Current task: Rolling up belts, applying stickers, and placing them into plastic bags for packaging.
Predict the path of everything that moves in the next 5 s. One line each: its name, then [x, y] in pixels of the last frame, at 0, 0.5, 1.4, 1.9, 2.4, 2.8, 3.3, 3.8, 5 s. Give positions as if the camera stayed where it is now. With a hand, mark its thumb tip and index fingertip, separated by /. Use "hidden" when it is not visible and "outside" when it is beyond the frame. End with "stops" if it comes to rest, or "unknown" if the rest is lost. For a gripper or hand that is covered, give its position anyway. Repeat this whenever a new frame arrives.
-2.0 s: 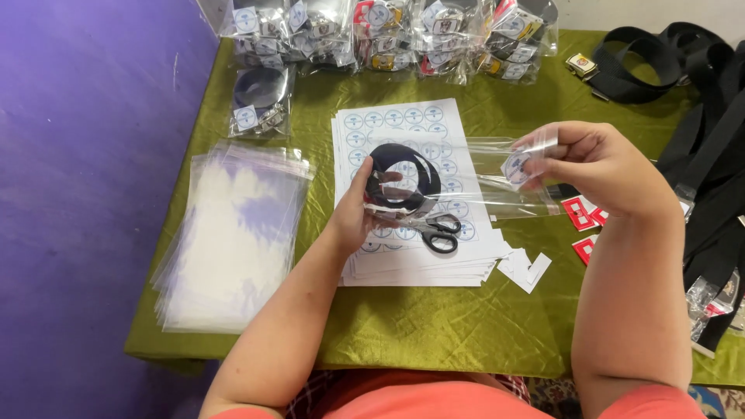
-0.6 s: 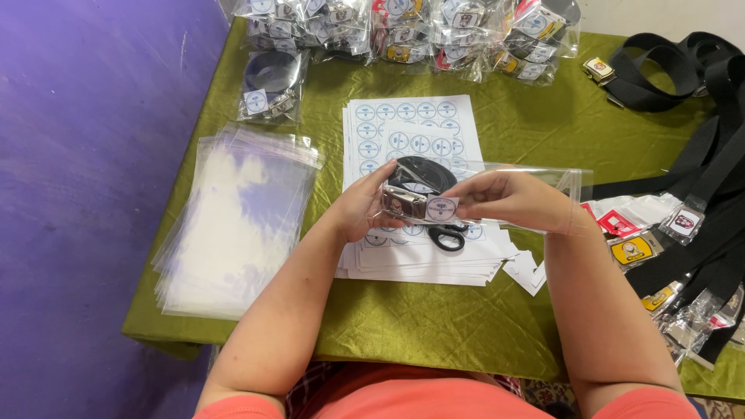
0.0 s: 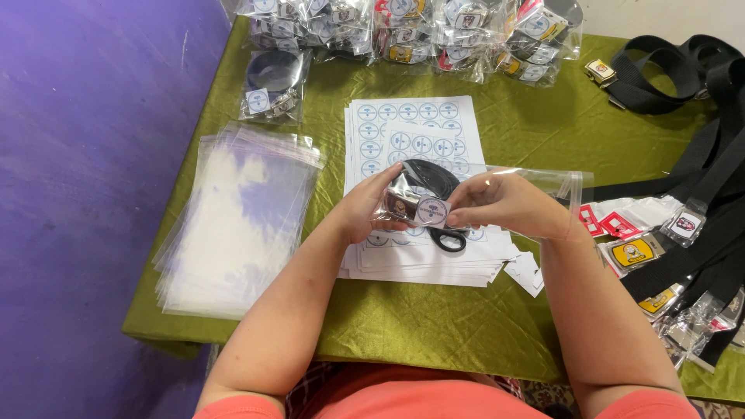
rolled black belt in clear plastic bag: [420, 192] [420, 191] [422, 196] [423, 195] [425, 190] [392, 129] [420, 144] [415, 169] [412, 174]
left hand: [401, 160]/[405, 172] [403, 161]/[409, 173] [408, 164]/[411, 175] [407, 165]/[412, 176] [405, 167]/[411, 174] [373, 145]/[385, 127] [410, 171]/[410, 142] [382, 146]/[384, 133] [375, 143]/[375, 144]
right hand: [452, 222]/[445, 210] [450, 212]/[445, 202] [451, 223]/[450, 215] [451, 221]/[446, 201] [456, 215]/[450, 194] [544, 127]/[553, 112] [456, 155]/[454, 141] [442, 178]/[446, 152] [462, 151]/[456, 150]

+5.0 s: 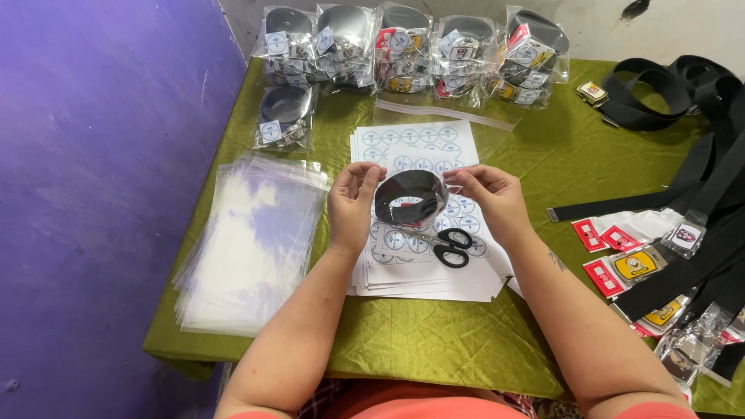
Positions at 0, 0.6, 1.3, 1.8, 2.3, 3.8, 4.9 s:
rolled black belt in clear plastic bag: [411, 196] [412, 192] [404, 194] [404, 196] [406, 197] [418, 174] [416, 186]
left hand: [375, 169]/[376, 169] [379, 168]/[378, 166] [363, 164]/[366, 172] [367, 165]/[366, 170] [363, 180]/[358, 191] [399, 181]/[393, 173] [396, 178]/[390, 176]
right hand: [457, 173]/[451, 173] [465, 169]/[465, 163] [461, 172]/[459, 172] [461, 175]/[462, 166] [462, 186]/[453, 166] [452, 176]/[449, 185] [445, 180]/[434, 190]

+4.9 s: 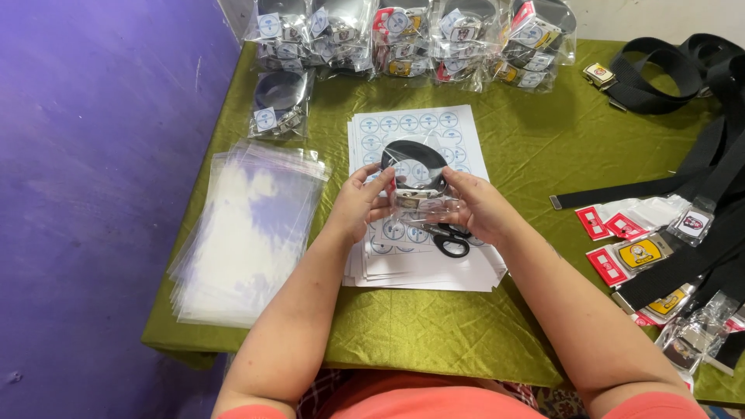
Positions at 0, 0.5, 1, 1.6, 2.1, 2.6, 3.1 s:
rolled black belt in clear plastic bag: [414, 175] [413, 172] [414, 172] [359, 110] [285, 75] [282, 85] [279, 89]
left hand: [393, 167]/[387, 165] [388, 163]/[382, 163] [391, 169]/[370, 161] [335, 117]/[310, 101] [262, 74]/[249, 67] [257, 84]/[258, 75] [254, 89]/[252, 80]
right hand: [444, 168]/[432, 178] [445, 169]/[435, 176] [447, 163]/[434, 173] [460, 159]/[444, 167] [459, 163]/[443, 172] stops

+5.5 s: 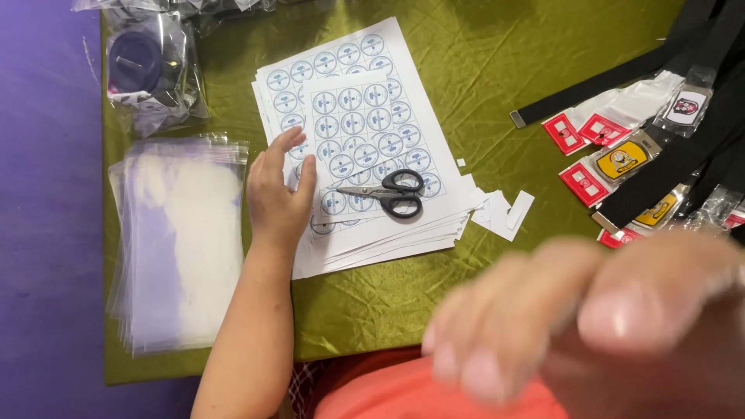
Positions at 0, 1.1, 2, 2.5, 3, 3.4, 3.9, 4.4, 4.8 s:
black belt with white emblem buckle: [714, 52] [714, 52] outside [510, 2] [497, 45] [486, 50] [483, 69] [481, 78] [477, 79]
left hand: [309, 161]/[301, 136] [364, 186]/[353, 147] [352, 180]/[346, 146] [355, 182]/[343, 143] [347, 175]/[342, 164] [320, 156]/[318, 151] [312, 158]/[306, 138] [308, 157]/[304, 135] [314, 159]/[306, 136]
right hand: outside/[581, 294] [720, 43]/[743, 30] outside [428, 82]/[441, 46] [370, 130]/[360, 125] [396, 109]/[392, 110] [397, 116]/[397, 121] stops

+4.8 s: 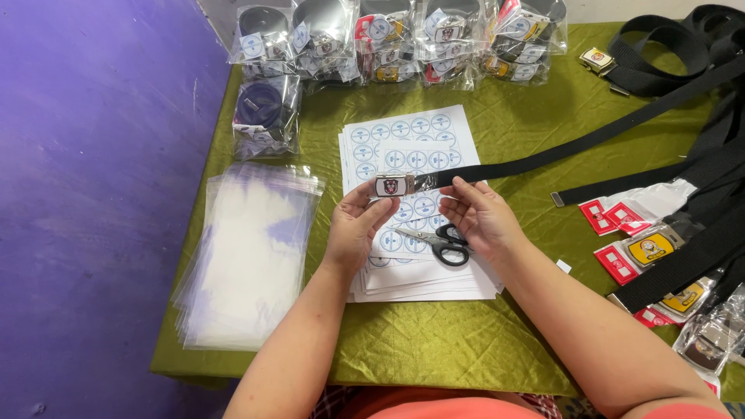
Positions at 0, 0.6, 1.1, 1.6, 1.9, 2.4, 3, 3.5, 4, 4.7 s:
black belt with white emblem buckle: [536, 161] [521, 175] [513, 174] [503, 172] [494, 173] [491, 173] stops
black-handled scissors: [439, 242] [439, 242] [439, 242] [430, 236] [440, 237] [475, 223] [467, 235] [466, 237] [466, 233] [465, 241]
left hand: [387, 201]/[383, 181] [395, 205]/[403, 199] [398, 208]/[401, 200] [382, 200]/[385, 196] [384, 201]/[388, 194] [385, 202]/[388, 192] [397, 209]/[402, 201] [404, 213]/[409, 206] stops
right hand: [457, 180]/[456, 185] [431, 204]/[429, 204] [418, 221]/[415, 214] [445, 254]/[445, 240] [457, 250]/[458, 233] [483, 243]/[475, 229] [475, 273]/[493, 245] [470, 270]/[495, 251] [473, 260]/[504, 245] [465, 274]/[489, 257]

